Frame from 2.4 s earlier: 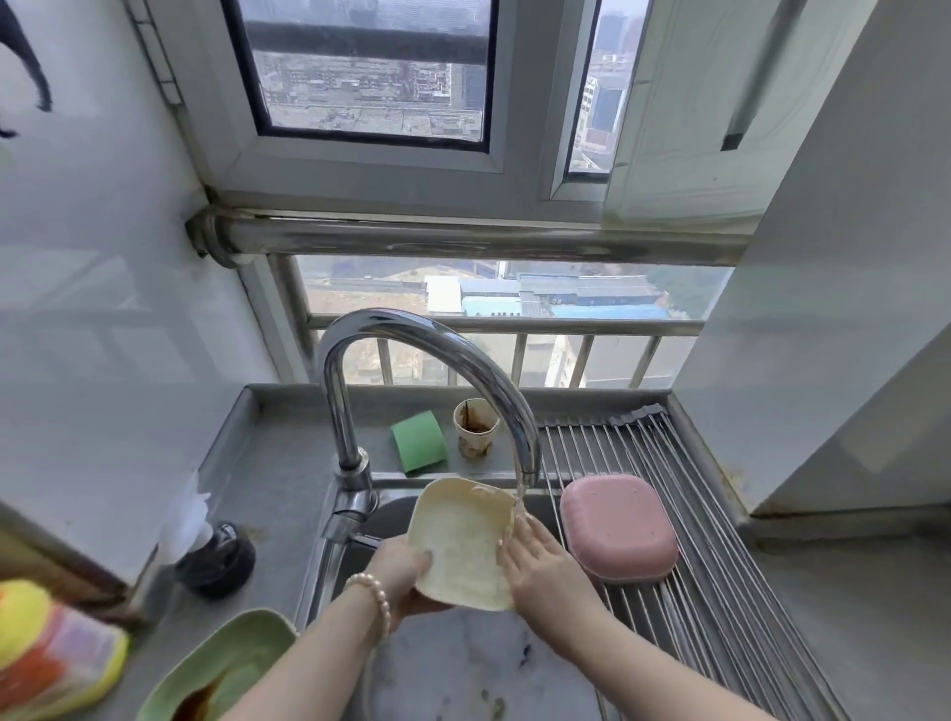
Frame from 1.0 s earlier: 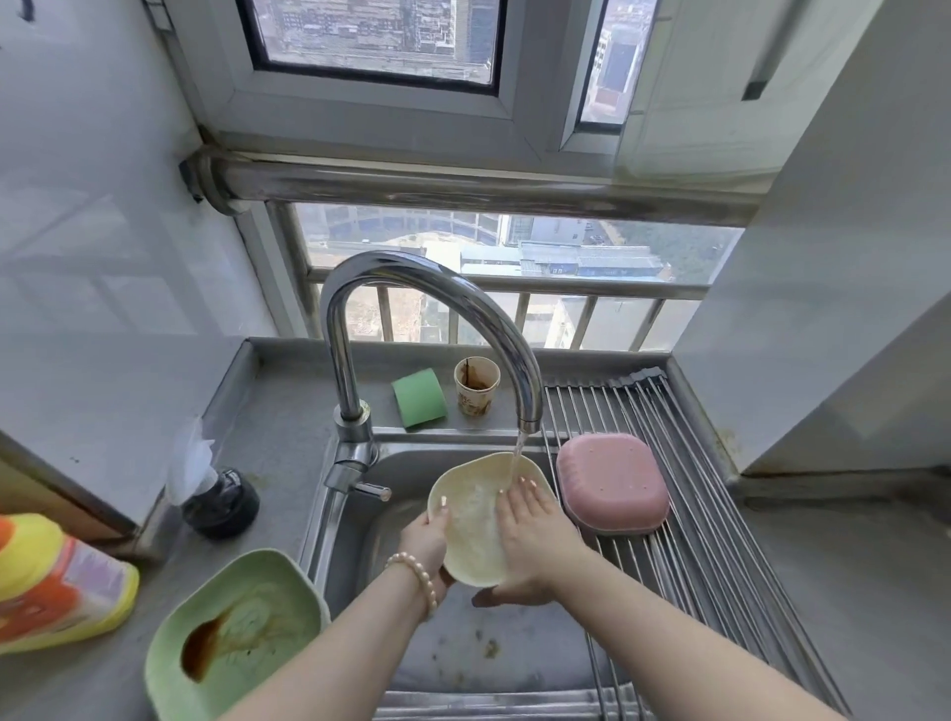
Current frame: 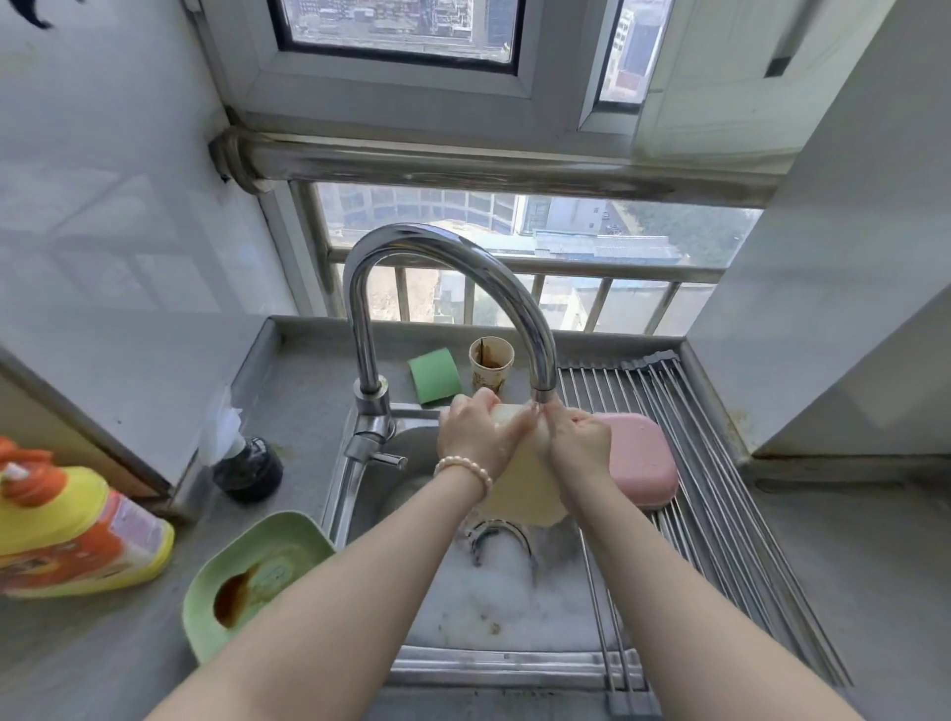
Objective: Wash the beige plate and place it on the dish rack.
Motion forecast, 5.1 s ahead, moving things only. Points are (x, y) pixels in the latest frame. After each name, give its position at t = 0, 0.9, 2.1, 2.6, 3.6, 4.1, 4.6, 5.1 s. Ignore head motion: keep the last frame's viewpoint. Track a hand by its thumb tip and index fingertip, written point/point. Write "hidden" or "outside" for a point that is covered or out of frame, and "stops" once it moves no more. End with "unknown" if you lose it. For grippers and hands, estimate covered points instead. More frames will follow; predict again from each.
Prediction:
beige square plate: (517, 468) (503, 474) (544, 465) (516, 472) (482, 429) (500, 463) (526, 462) (534, 478)
left hand: (543, 400)/(504, 426) (466, 387)/(463, 436) (543, 401)/(501, 391) (493, 389)/(474, 424) (419, 397)/(447, 415) (441, 387)/(456, 427) (578, 444)/(564, 394) (540, 411)/(525, 402)
right hand: (544, 391)/(538, 426) (517, 382)/(513, 416) (588, 410)/(573, 429) (554, 406)/(553, 424) (467, 462)/(465, 415) (544, 393)/(533, 424) (600, 439)/(582, 455) (601, 439)/(569, 456)

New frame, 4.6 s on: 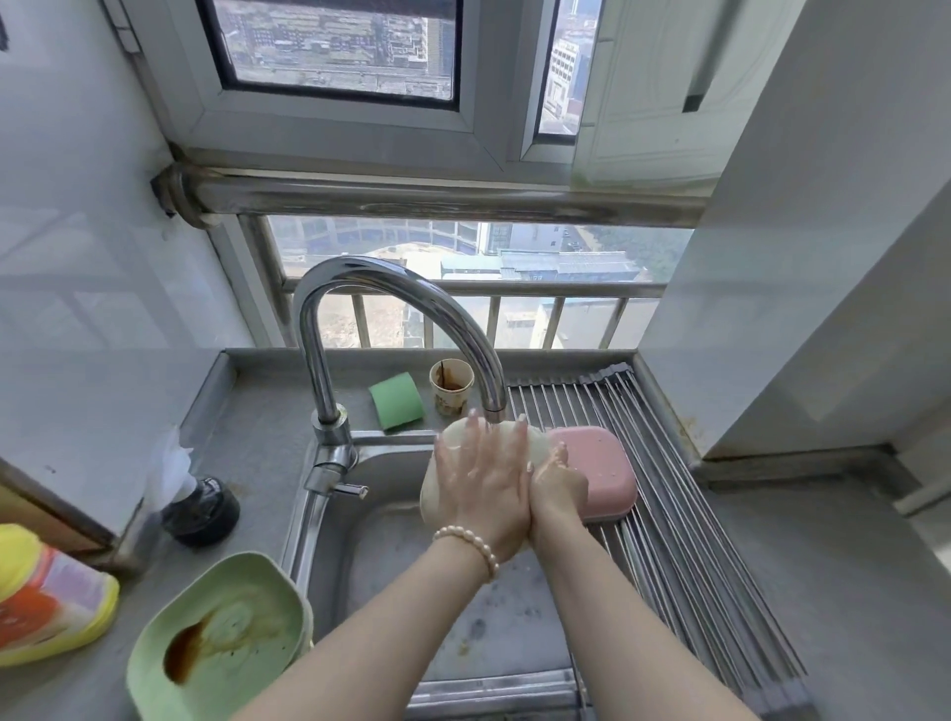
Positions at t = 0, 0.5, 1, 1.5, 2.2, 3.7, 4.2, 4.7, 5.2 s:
beige square plate: (487, 482) (496, 498) (485, 496) (469, 514) (478, 506) (433, 464) (466, 454) (469, 496) (453, 513)
left hand: (532, 461)/(520, 412) (496, 431)/(483, 422) (519, 448)/(499, 428) (511, 429)/(473, 452) (514, 459)/(478, 429) (355, 467)/(369, 475) (464, 438)/(412, 430) (525, 444)/(520, 427) (452, 435)/(442, 453)
right hand: (559, 454)/(543, 471) (558, 454)/(530, 473) (535, 452)/(527, 461) (531, 445)/(505, 463) (541, 451)/(526, 467) unknown

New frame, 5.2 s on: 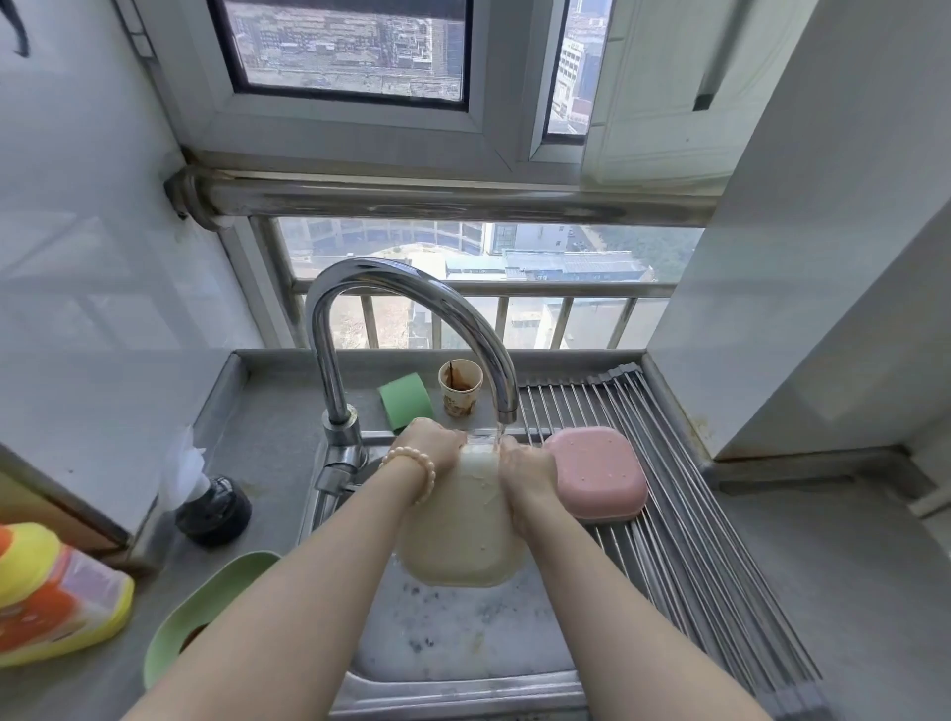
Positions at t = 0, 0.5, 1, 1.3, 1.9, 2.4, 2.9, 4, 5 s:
beige square plate: (464, 513) (465, 505) (496, 489) (498, 476) (473, 469) (490, 471) (460, 453) (447, 443) (447, 462)
left hand: (462, 435)/(452, 454) (436, 481)/(462, 502) (442, 449)/(465, 475) (435, 445)/(471, 449) (418, 432)/(473, 461) (432, 443)/(481, 447) (427, 425)/(464, 443) (453, 476)/(472, 466) (430, 471)/(446, 458)
right hand: (499, 440)/(493, 459) (467, 444)/(488, 492) (468, 533)/(501, 464) (427, 475)/(455, 428) (431, 522)/(428, 516) (427, 466)/(475, 424) (407, 507)/(408, 466) (444, 517)/(429, 509) (507, 528)/(486, 520)

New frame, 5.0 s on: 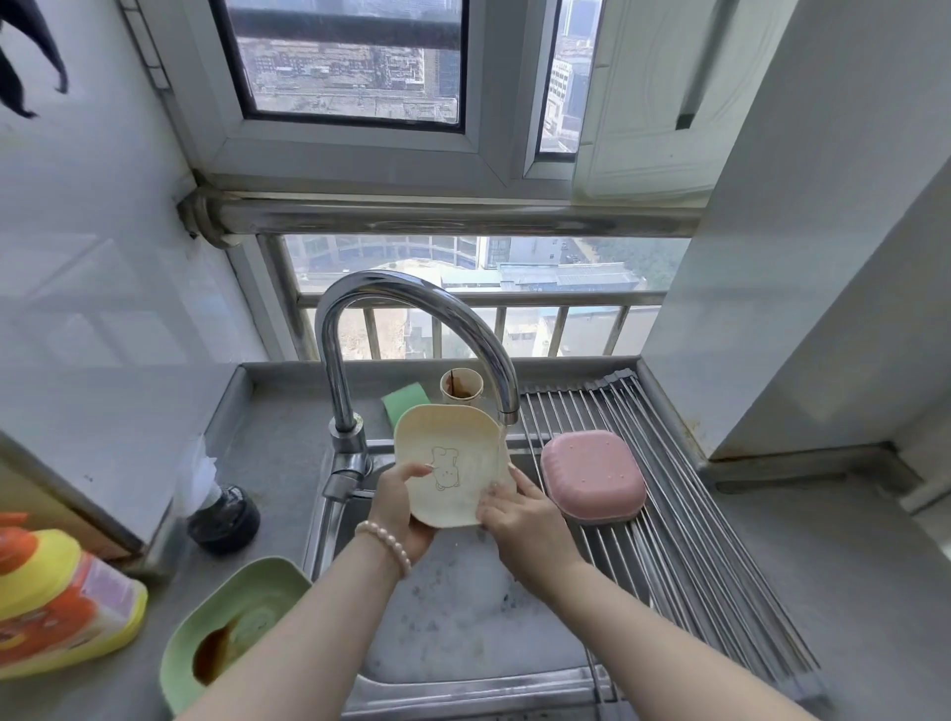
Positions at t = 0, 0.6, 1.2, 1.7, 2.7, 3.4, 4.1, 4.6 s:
beige square plate: (452, 465) (455, 455) (475, 451) (460, 455) (467, 470) (483, 477) (490, 474) (471, 469)
left hand: (436, 474)/(450, 461) (446, 476)/(467, 458) (462, 479)/(484, 474) (447, 468)/(471, 463) (415, 452)/(468, 468) (433, 470)/(484, 467) (434, 458)/(488, 462) (406, 466)/(435, 447)
right hand: (511, 529)/(490, 521) (459, 520)/(480, 503) (510, 507)/(491, 516) (469, 528)/(462, 526) (469, 520)/(483, 487) (454, 504)/(465, 449) (436, 482)/(471, 441) (405, 506)/(408, 474)

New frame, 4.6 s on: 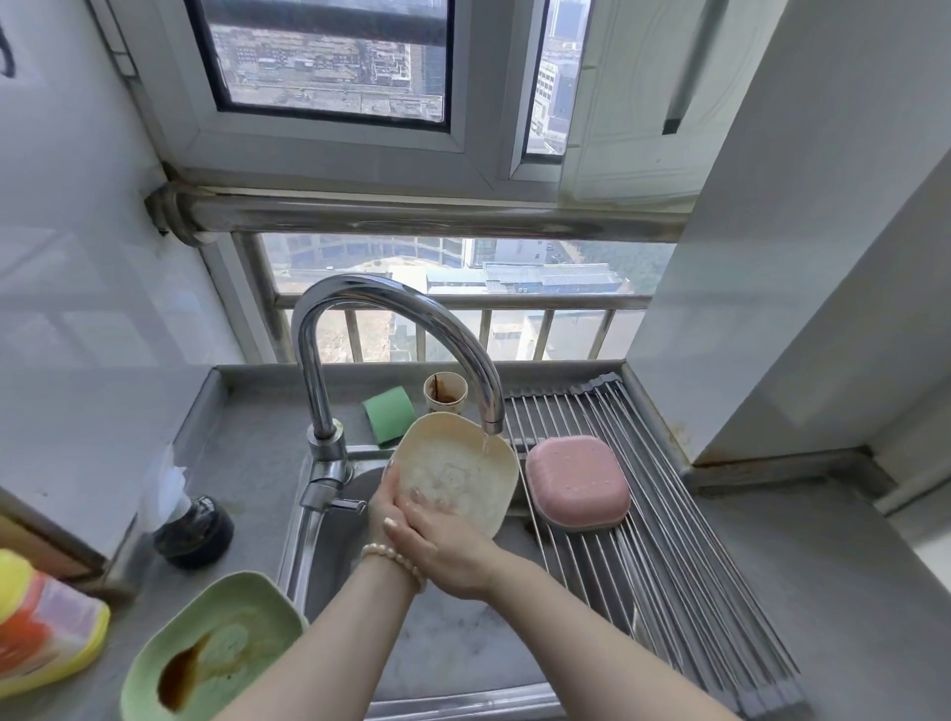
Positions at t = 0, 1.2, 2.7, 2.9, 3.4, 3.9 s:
beige square plate: (455, 479) (446, 491) (463, 512) (462, 513) (459, 506) (489, 499)
left hand: (388, 475)/(417, 455) (426, 495)/(426, 494) (412, 500)/(427, 519) (417, 516)/(421, 527) (415, 512)/(429, 504) (425, 509)/(456, 514)
right hand: (385, 519)/(390, 484) (474, 552)/(476, 545) (523, 509)/(512, 510) (517, 487)/(507, 497) (447, 513)/(497, 485) (408, 498)/(439, 465)

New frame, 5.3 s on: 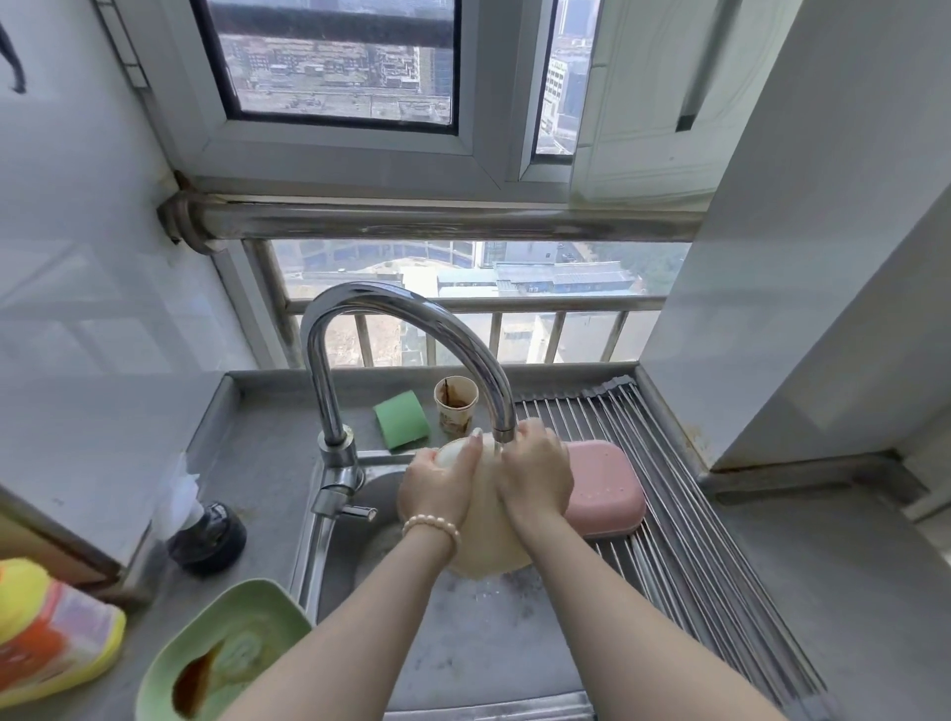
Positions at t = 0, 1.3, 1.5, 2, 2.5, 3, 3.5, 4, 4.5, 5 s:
beige square plate: (483, 508) (508, 502) (508, 501) (450, 484) (487, 497) (479, 508) (495, 506) (467, 498) (467, 510) (475, 543)
left hand: (473, 429)/(457, 465) (530, 496)/(516, 484) (495, 477)/(482, 452) (425, 448)/(420, 485) (437, 485)/(470, 505) (448, 500)/(464, 482) (416, 469)/(465, 465) (432, 465)/(449, 486) (447, 518)/(443, 534) (425, 528)/(440, 511)
right hand: (514, 421)/(513, 437) (556, 459)/(538, 487) (553, 462)/(535, 475) (454, 473)/(498, 447) (532, 437)/(529, 463) (515, 512)/(511, 472) (438, 512)/(451, 463) (473, 558)/(476, 564) (520, 523)/(506, 460) (485, 582)/(486, 522)

